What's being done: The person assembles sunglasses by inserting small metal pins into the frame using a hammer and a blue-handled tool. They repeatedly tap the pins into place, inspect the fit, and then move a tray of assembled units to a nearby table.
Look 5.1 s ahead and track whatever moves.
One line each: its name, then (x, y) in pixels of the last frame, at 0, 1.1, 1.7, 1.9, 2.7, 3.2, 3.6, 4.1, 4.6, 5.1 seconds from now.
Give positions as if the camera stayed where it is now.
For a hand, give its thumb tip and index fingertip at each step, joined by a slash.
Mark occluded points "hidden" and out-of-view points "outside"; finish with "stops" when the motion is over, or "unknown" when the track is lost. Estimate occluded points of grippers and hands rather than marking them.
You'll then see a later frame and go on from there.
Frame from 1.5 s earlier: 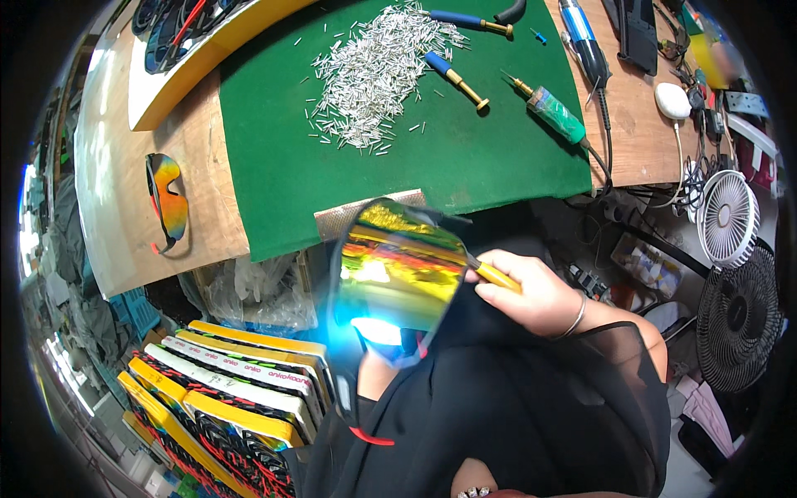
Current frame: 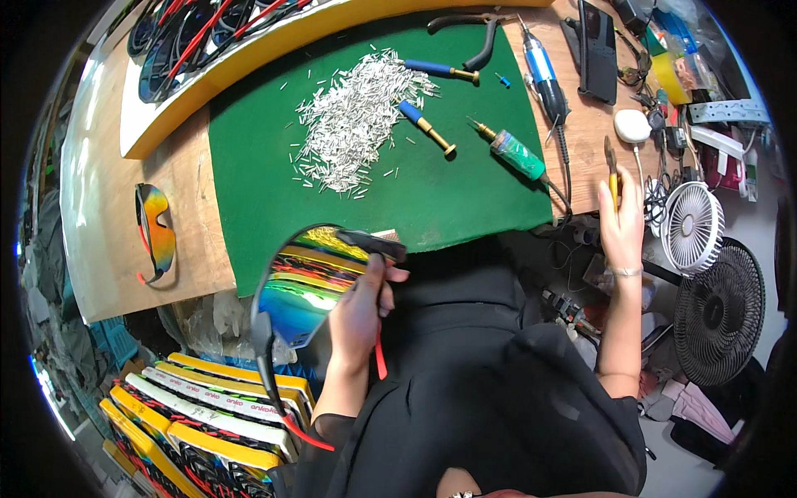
black sunglasses with mirrored lens and red tips: (314, 271) (430, 234) (386, 242) (372, 254) (362, 268) (401, 267) (390, 278) (368, 244) (370, 231) (362, 226)
green electric screwdriver: (516, 153) (516, 153) (516, 153) (516, 153) (431, 198) (451, 187) (453, 187) (446, 179) (490, 269) (477, 262)
left hand: (372, 254)/(392, 266) (421, 279)/(430, 263) (419, 264)/(436, 278) (411, 267)/(427, 282) (400, 269)/(418, 279) (410, 269)/(426, 278) (412, 271)/(431, 278) (415, 256)/(432, 270) (411, 253)/(434, 265) (411, 251)/(434, 265)
right hand: (596, 190)/(610, 171) (444, 233)/(440, 235) (432, 251)/(427, 244) (483, 207)/(483, 166) (422, 213)/(401, 178) (447, 203)/(430, 172) (443, 205)/(420, 175) (436, 195)/(411, 167) (491, 280)/(449, 263) (469, 272)/(442, 256)

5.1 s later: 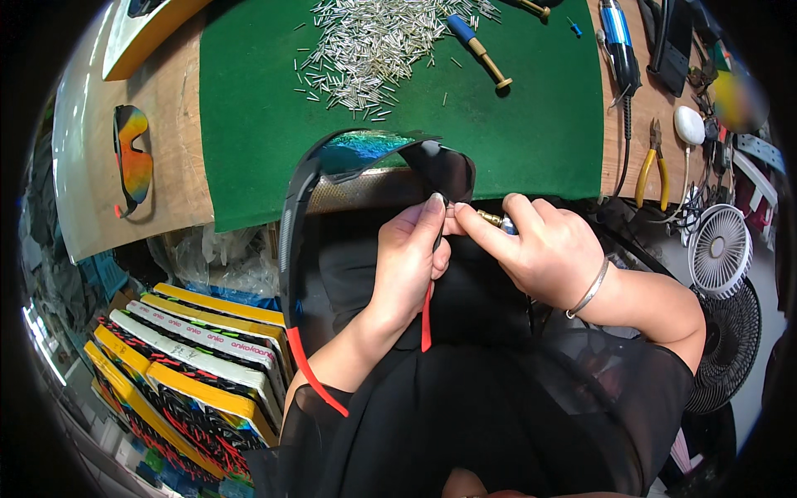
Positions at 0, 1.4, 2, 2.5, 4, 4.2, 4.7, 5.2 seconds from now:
black sunglasses with mirrored lens and red tips: (376, 157) (378, 152) (377, 149) (485, 173) (145, 127) stops
black sunglasses with mirrored lens and red tips: (133, 158) (133, 158) (133, 158) (133, 158) (133, 158) (132, 142) (315, 254) (439, 270)
green electric screwdriver: (513, 225) (505, 229) (498, 223) (569, 97) (579, 115) stops
left hand: (434, 195)/(457, 217) (434, 194)/(456, 226) (432, 195)/(455, 225) (455, 209)/(472, 209) (163, 132)/(156, 129) (131, 154)/(117, 160) (277, 283)/(234, 266) (392, 275)/(361, 230)
right hand: (501, 235)/(473, 210) (497, 234)/(461, 196) (488, 230)/(456, 196) (545, 104)/(551, 67) (431, 148)/(424, 140) (442, 153)/(434, 146) (471, 127)/(440, 137) (554, 295)/(542, 278)

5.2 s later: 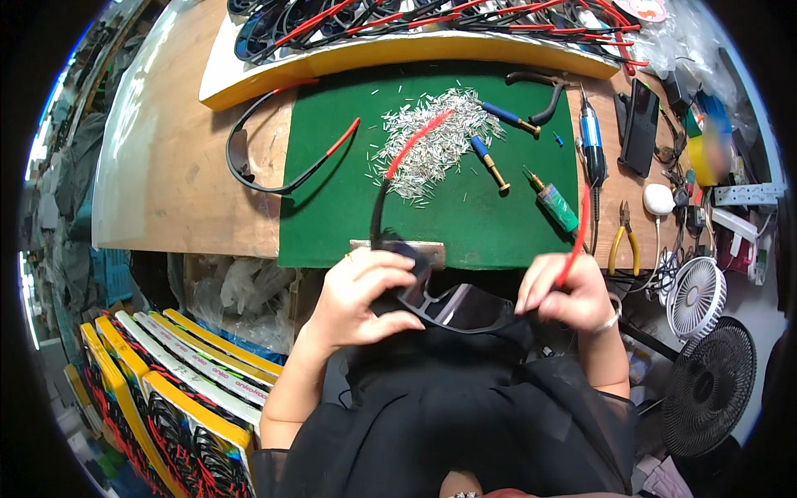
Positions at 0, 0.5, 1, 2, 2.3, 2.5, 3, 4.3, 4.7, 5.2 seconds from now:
black sunglasses with mirrored lens and red tips: (455, 306) (454, 326) (460, 329) (419, 236) (410, 232) (414, 233) (415, 232) (403, 250) (414, 265) (412, 275)
blue and brass hand screwdriver: (489, 163) (489, 163) (489, 163) (487, 157) (500, 186) (513, 278) (496, 277) (478, 266) stops
left hand: (421, 310)/(405, 275) (458, 266)/(468, 254) (471, 279)/(481, 260) (455, 272)/(469, 285) (450, 272)/(467, 280) (452, 272)/(469, 280) (452, 269)/(468, 279) (452, 271)/(467, 287) (459, 273)/(465, 296) (460, 273)/(467, 295)
right hand: (529, 313)/(522, 304) (502, 317)/(486, 285) (471, 245)/(463, 238) (487, 172)/(495, 150) (507, 202)/(507, 189) (519, 282)/(515, 272) (504, 286)/(499, 273) (495, 279)/(499, 274) (483, 275)/(494, 279) (488, 285)/(489, 269)

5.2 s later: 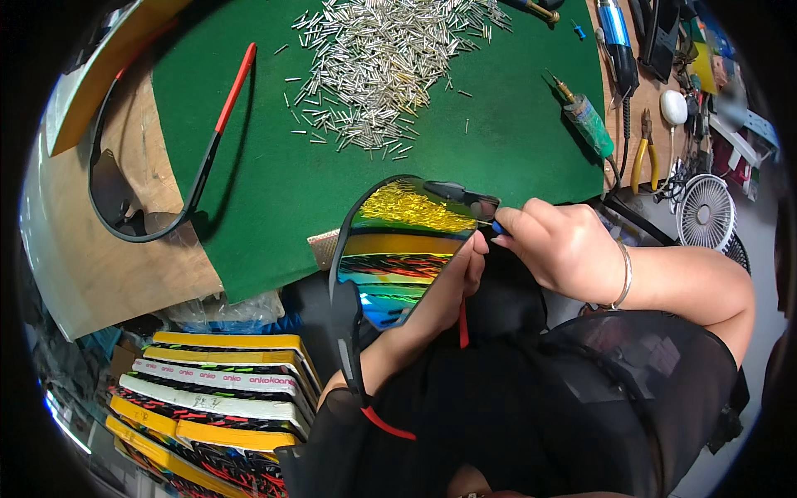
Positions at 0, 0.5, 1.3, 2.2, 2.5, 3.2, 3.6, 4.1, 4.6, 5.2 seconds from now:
black sunglasses with mirrored lens and red tips: (401, 237) (376, 215) (464, 215) (390, 208) (384, 209) (373, 209) (431, 257) (409, 194) (531, 218) (486, 171)
blue and brass hand screwdriver: (501, 229) (552, 230) (525, 183) (508, 223) (510, 221) (498, 219) (499, 218) (499, 217) (548, 175) (533, 159)
left hand: (467, 224)/(482, 253) (450, 237)/(474, 243) (479, 245)/(493, 248) (453, 225)/(475, 237) (453, 224)/(476, 237) (450, 218)/(472, 240) (459, 224)/(473, 255) (457, 216)/(471, 245) (487, 242)/(498, 240) (471, 266)/(466, 223)
right hand: (513, 243)/(512, 222) (548, 245)/(546, 220) (496, 220)/(489, 213) (505, 228)/(494, 214) (507, 226)/(495, 211) (501, 232)/(515, 221) (516, 240)/(511, 214) (499, 225)/(512, 227) (521, 223)/(508, 170) (493, 220)/(489, 212)

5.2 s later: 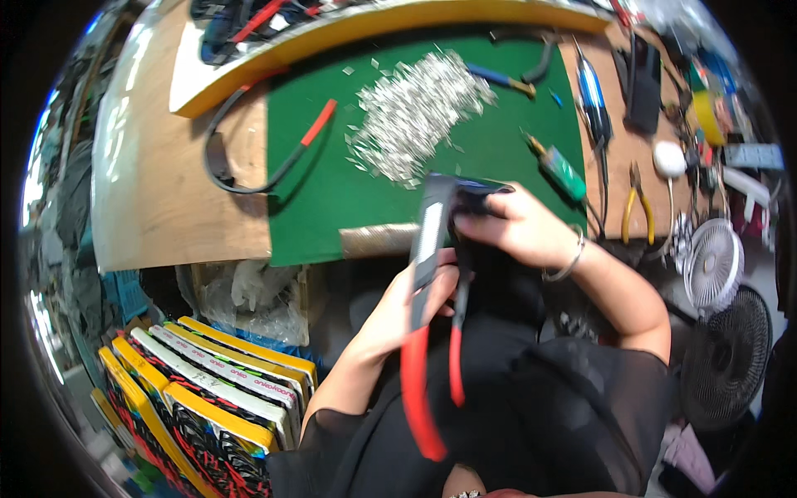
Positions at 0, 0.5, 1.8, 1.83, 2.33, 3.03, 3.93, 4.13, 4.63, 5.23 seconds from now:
black sunglasses with mirrored lens and red tips: (461, 199) (217, 254) hidden hidden hidden hidden hidden hidden hidden hidden
blue and brass hand screwdriver: (492, 189) (483, 167) (487, 137) stops
yellow-sided foam tray of red and black sunglasses: (324, 15) (324, 15) (324, 15) (324, 15) (324, 15) (324, 15) (324, 15) outside outside outside
left hand: (447, 271)/(451, 244) (200, 239)/(203, 225) (191, 65)/(178, 74) (190, 60)/(176, 68) (236, 206)/(234, 207) (252, 220)/(245, 221) (223, 288)/(227, 282) (229, 340)/(235, 330) (186, 239)/(192, 236) (209, 64)/(235, 71)
right hand: (459, 229)/(460, 227) (487, 184)/(469, 148) (463, 202)/(454, 188) (468, 198)/(458, 185) (468, 182)/(464, 171) (460, 202)/(454, 189) (309, 77)/(307, 80) (318, 50)/(318, 58) (342, 42)/(336, 61) (358, 64)/(346, 76)

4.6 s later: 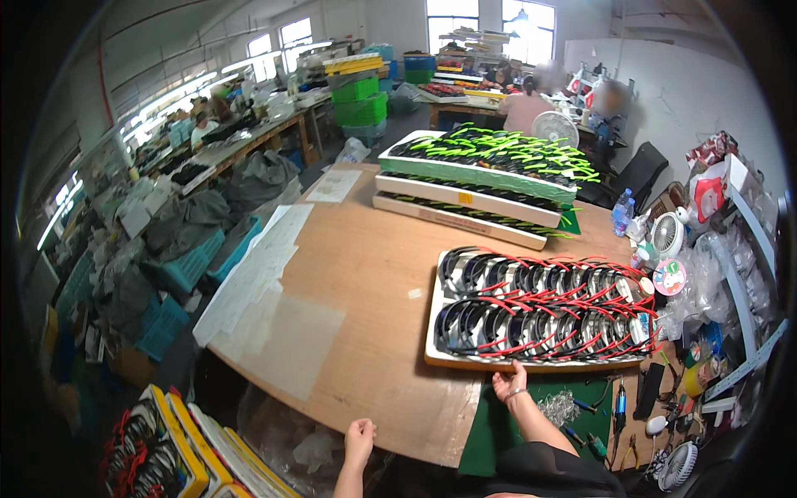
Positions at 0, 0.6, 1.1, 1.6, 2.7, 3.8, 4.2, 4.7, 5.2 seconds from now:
yellow-sided foam tray of red and black sunglasses: (544, 309) (546, 318) (533, 348) (406, 411) (420, 357) (424, 342) (428, 339) (444, 347) (383, 353)
left hand: (369, 422)/(369, 422) (435, 322)/(439, 332) (429, 373)/(428, 366) outside/(315, 491) (497, 455)/(506, 447) (323, 362)/(340, 353) (336, 343)/(352, 334) (351, 367)/(360, 356) (322, 439)/(320, 422)
right hand: (515, 359)/(504, 365) (528, 383)/(518, 386) (598, 377)/(585, 376) (523, 383)/(512, 389) (536, 397)/(505, 404) (560, 359)/(530, 360) (561, 358)/(533, 357) (569, 355)/(558, 354) (575, 308)/(559, 308)

